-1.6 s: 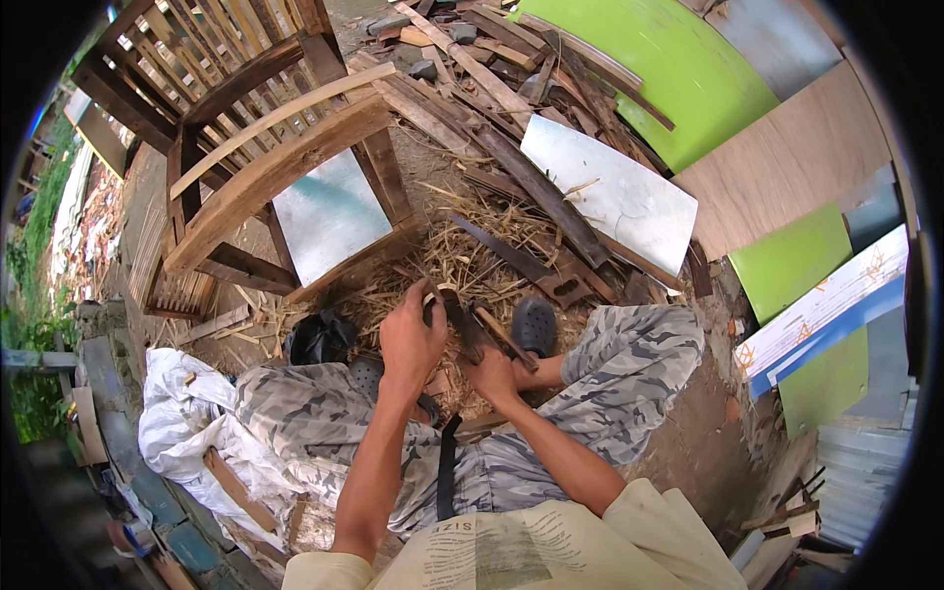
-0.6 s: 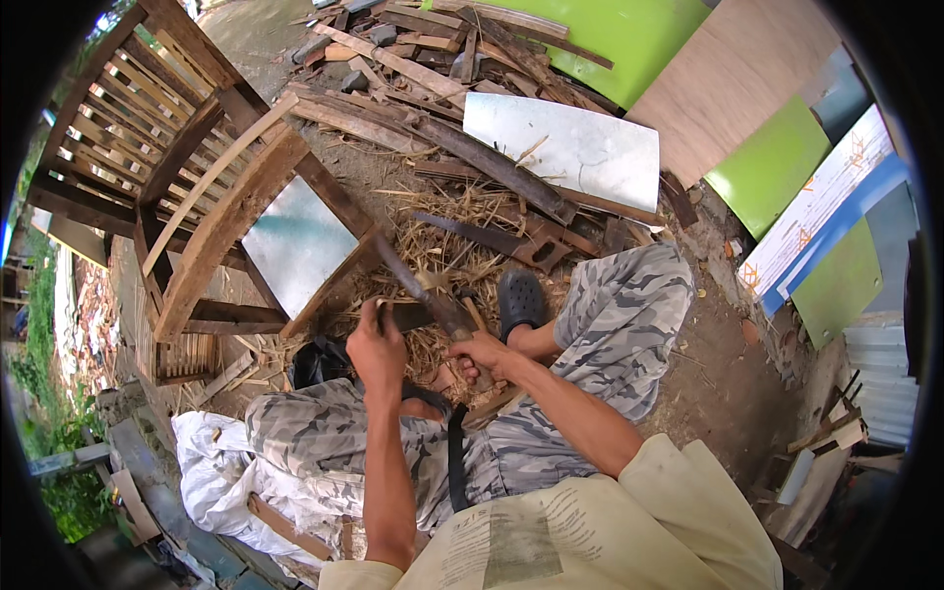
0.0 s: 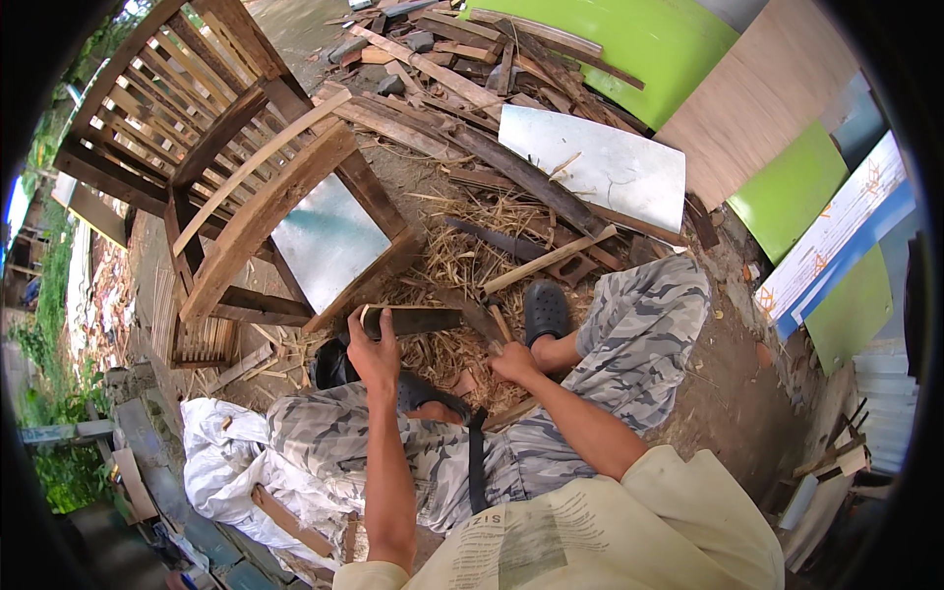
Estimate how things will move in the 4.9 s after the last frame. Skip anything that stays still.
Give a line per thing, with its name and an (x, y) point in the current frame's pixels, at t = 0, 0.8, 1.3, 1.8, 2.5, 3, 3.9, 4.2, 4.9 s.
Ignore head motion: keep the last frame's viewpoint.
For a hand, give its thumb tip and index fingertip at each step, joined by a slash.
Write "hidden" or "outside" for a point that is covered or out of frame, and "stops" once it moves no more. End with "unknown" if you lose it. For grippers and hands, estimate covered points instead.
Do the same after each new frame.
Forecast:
machete with wooden handle: (481, 320) (482, 328) (499, 282) (461, 239) (439, 220) (448, 218) (456, 297) (453, 299) (463, 318)
dark bamboo piece: (411, 320) (411, 307) (432, 305) (454, 310) (447, 308) (460, 313) (446, 310) (439, 310) (459, 303)
left hand: (376, 313)/(362, 306) (404, 301)/(393, 290) (428, 298)/(420, 287) (441, 295)/(442, 287) (395, 322)/(420, 328) (446, 301)/(438, 290) (436, 300)/(434, 291) (435, 299)/(432, 294) (454, 315)/(453, 315)
right hand: (486, 361)/(501, 365) (506, 362)/(525, 378) (506, 327)/(519, 337) (460, 290)/(481, 307) (448, 277)/(461, 293) (457, 286)/(464, 299) (478, 378)/(490, 378) (478, 380)/(489, 369) (491, 393)/(501, 381)

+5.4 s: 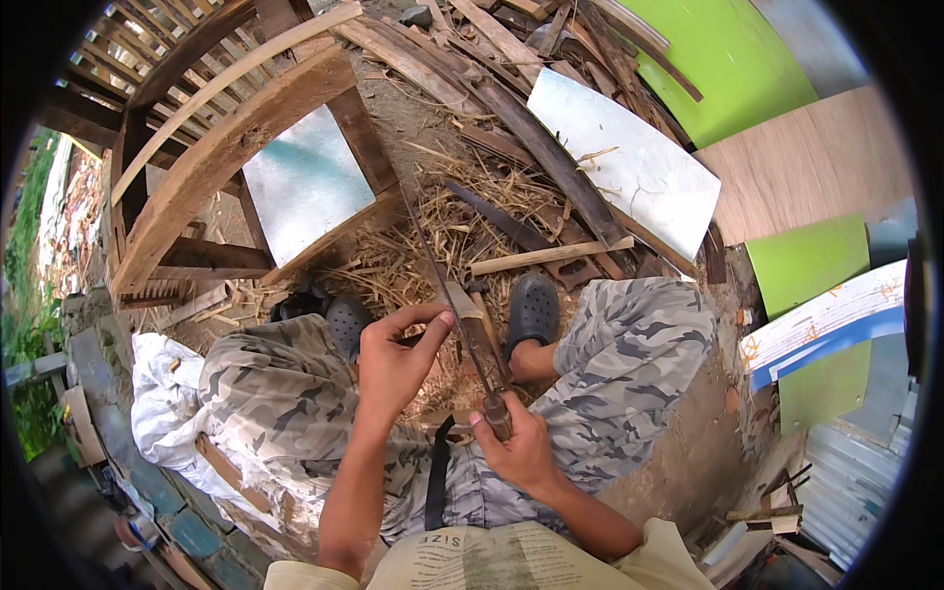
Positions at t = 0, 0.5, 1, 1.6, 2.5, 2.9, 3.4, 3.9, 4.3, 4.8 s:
machete with wooden handle: (456, 317) (458, 312) (459, 304) (461, 302) (445, 304) (470, 294) (436, 291) (443, 312) stops
dark bamboo piece: (459, 304) (455, 303) (435, 303) (441, 305) (440, 310) (456, 308) (436, 296) (435, 304) stops
left hand: (446, 319)/(444, 313) (448, 316)/(444, 310) (448, 316)/(443, 308) (408, 309)/(413, 301) (458, 385)/(475, 368) (444, 378)/(469, 389) (417, 384)/(430, 398) (411, 402)/(415, 415) (404, 400)/(405, 407) (406, 396)/(403, 406)
right hand: (473, 417)/(486, 405) (472, 416)/(484, 404) (474, 416)/(487, 414) (471, 412)/(484, 406) (467, 423)/(467, 383) (476, 320)/(494, 297) (447, 292)/(446, 269) (450, 308)/(458, 295) stops

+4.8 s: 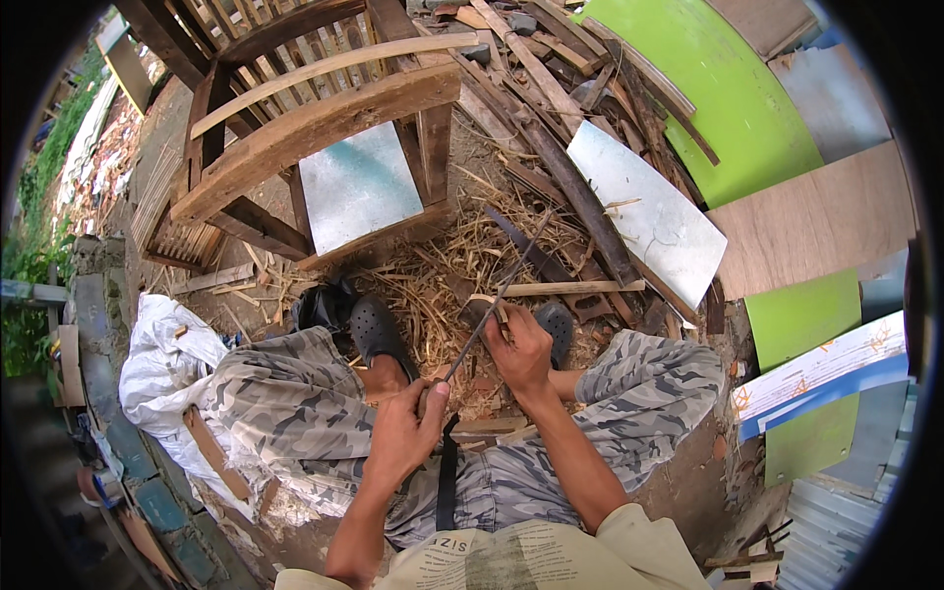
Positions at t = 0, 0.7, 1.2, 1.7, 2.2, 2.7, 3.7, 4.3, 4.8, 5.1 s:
machete with wooden handle: (487, 316) (467, 311) (469, 321) (486, 324) (499, 319) (501, 325) (502, 330) (494, 317) stops
claw hammer with wooden handle: (501, 338) (501, 338) (501, 338) (501, 338) (501, 338) (501, 338) (501, 338) (501, 338) (498, 335) (515, 306)
left hand: (444, 385)/(435, 398) (423, 378)/(412, 394) (429, 385)/(417, 401) (441, 387)/(423, 402) (441, 392)/(423, 401) (439, 397)/(416, 402) (443, 407)/(428, 412) (442, 391)/(426, 399) (448, 389)/(433, 399) (452, 390)/(437, 403)
right hand: (492, 317)/(499, 304) (517, 302)/(517, 299) (472, 315)/(476, 298) (486, 319)/(490, 307) (510, 340)/(524, 333) (495, 331)/(501, 292) (512, 329)/(517, 318) (524, 315)/(531, 315) (492, 347)/(499, 354) (515, 316)/(516, 331)

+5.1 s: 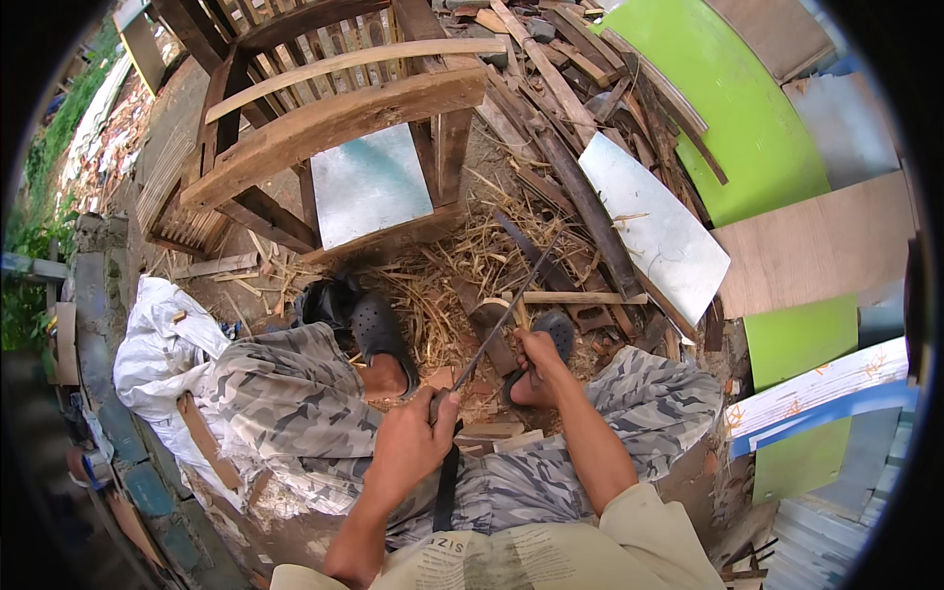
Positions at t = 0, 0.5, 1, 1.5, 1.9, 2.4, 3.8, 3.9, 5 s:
machete with wooden handle: (494, 330) (504, 322) (501, 327) (488, 319) (492, 313) (485, 321) (495, 318) (490, 311) (475, 299)
claw hammer with wooden handle: (522, 317) (586, 336) (554, 348) (574, 343) (566, 343) (542, 351) (561, 358) (535, 350) (524, 326)
dark bamboo piece: (491, 313) (484, 318) (481, 324) (488, 316) (495, 309) (495, 306) (508, 301) (497, 295) (467, 270)
left hand: (453, 397)/(437, 409) (456, 393)/(440, 403) (454, 386)/(436, 401) (445, 377)/(427, 389) (451, 375)/(431, 387) (454, 372)/(438, 385) (474, 364)/(455, 374) (465, 355)/(447, 367) (468, 332)/(481, 367)
right hand: (518, 324)/(518, 339) (594, 380)/(594, 366) (582, 385)/(587, 372) (580, 379)/(591, 378) (561, 389)/(577, 391) (546, 396)/(564, 397) (560, 389)/(569, 388) (540, 378)/(552, 383) (519, 343)/(523, 356)

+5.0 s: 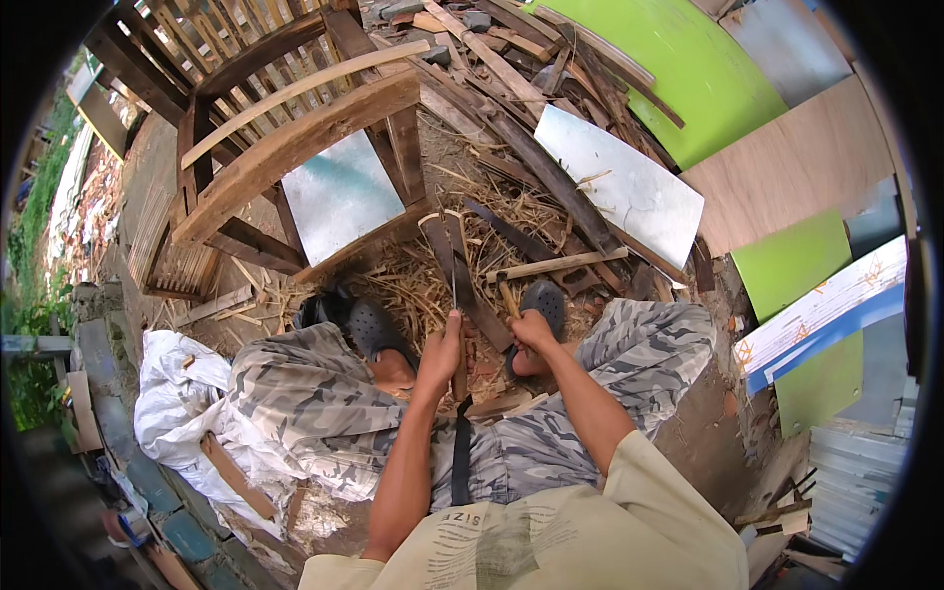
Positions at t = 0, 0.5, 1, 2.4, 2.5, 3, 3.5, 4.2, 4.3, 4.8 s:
machete with wooden handle: (454, 280) (468, 286) (495, 312) (479, 310) (480, 311) (461, 317) stops
claw hammer with wooden handle: (509, 299) (518, 299) (528, 298) stops
dark bamboo piece: (440, 254) (435, 257) (451, 274) (385, 249) (384, 241) (414, 241) (425, 294) (405, 285) (400, 284) (412, 249)
pale bamboo strip: (558, 264) (558, 264) (558, 264) (558, 264) (558, 264) (558, 264) (558, 258) (528, 236) (528, 240) (538, 92)
dark bamboo strip: (457, 248) (447, 251) (444, 264) (514, 210) (514, 210) (514, 210) (514, 210) (527, 224) (527, 229) (529, 98)
left hand: (452, 310)/(472, 341) (464, 302)/(479, 328) (427, 252)/(418, 239) (310, 236)/(324, 233) (299, 239)/(318, 235) (353, 277)/(351, 268) (411, 341)/(417, 332) (404, 340)/(395, 348) (401, 339)/(391, 347) (406, 326)/(389, 326)
right hand: (508, 316)/(514, 328) (473, 332)/(484, 316) (455, 341)/(473, 345) (477, 371)/(500, 359) (477, 374)/(501, 360) (524, 289)/(533, 276) (551, 269)/(548, 262) (511, 246)/(505, 237) (511, 247)/(509, 241) (565, 126)/(580, 115)

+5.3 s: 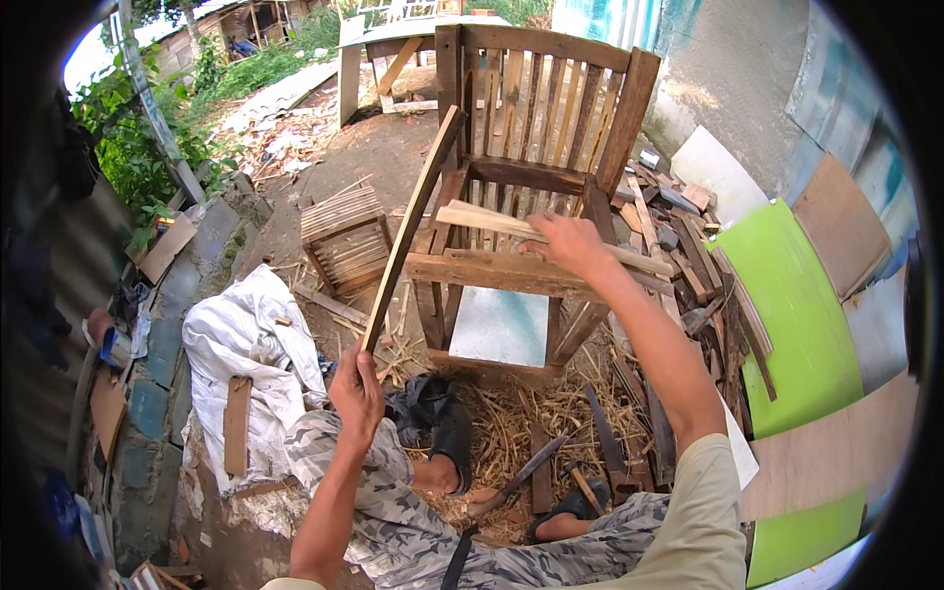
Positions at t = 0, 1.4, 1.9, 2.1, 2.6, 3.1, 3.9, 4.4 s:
dark bamboo piece: (409, 224) (563, 185) (561, 201) (527, 203) (522, 211) stops
pale bamboo strip: (552, 236) (527, 245) stops
dark bamboo strip: (549, 243) (522, 264) stops
left hand: (363, 352)/(365, 341) (490, 197)/(490, 180) (482, 197)/(486, 183) (423, 177)/(415, 178) (428, 194)/(431, 202) (427, 197)/(408, 207) (422, 238)/(403, 234) (423, 235)/(409, 224)
right hand: (520, 248)/(538, 223) (566, 258)/(563, 249) (644, 219)/(657, 218) (625, 209)/(632, 214) (614, 220)/(616, 220) (620, 231)/(621, 245) (624, 269)/(629, 262) (625, 266)/(625, 260)

